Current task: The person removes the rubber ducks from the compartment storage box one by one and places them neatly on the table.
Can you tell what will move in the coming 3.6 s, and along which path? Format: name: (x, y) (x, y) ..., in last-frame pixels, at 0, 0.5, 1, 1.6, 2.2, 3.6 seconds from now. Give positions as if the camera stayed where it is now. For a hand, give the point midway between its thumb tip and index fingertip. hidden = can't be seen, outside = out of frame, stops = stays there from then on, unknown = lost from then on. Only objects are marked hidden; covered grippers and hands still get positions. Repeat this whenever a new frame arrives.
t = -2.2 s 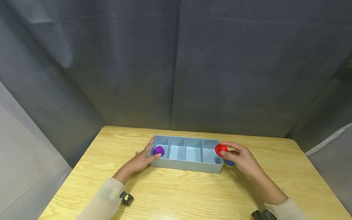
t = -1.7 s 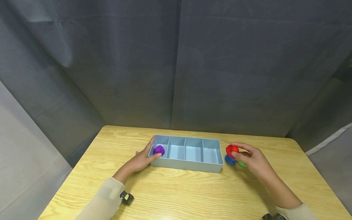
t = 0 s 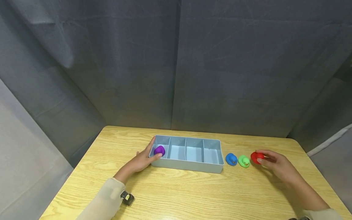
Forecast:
right hand: (259, 154) (259, 158) (258, 160) (260, 157) (261, 151) (233, 149)

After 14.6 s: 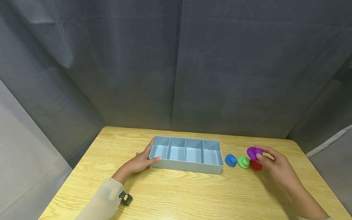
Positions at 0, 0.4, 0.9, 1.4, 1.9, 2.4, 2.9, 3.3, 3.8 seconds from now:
purple rubber duck: hidden (264, 156) (270, 159) (269, 164) stops

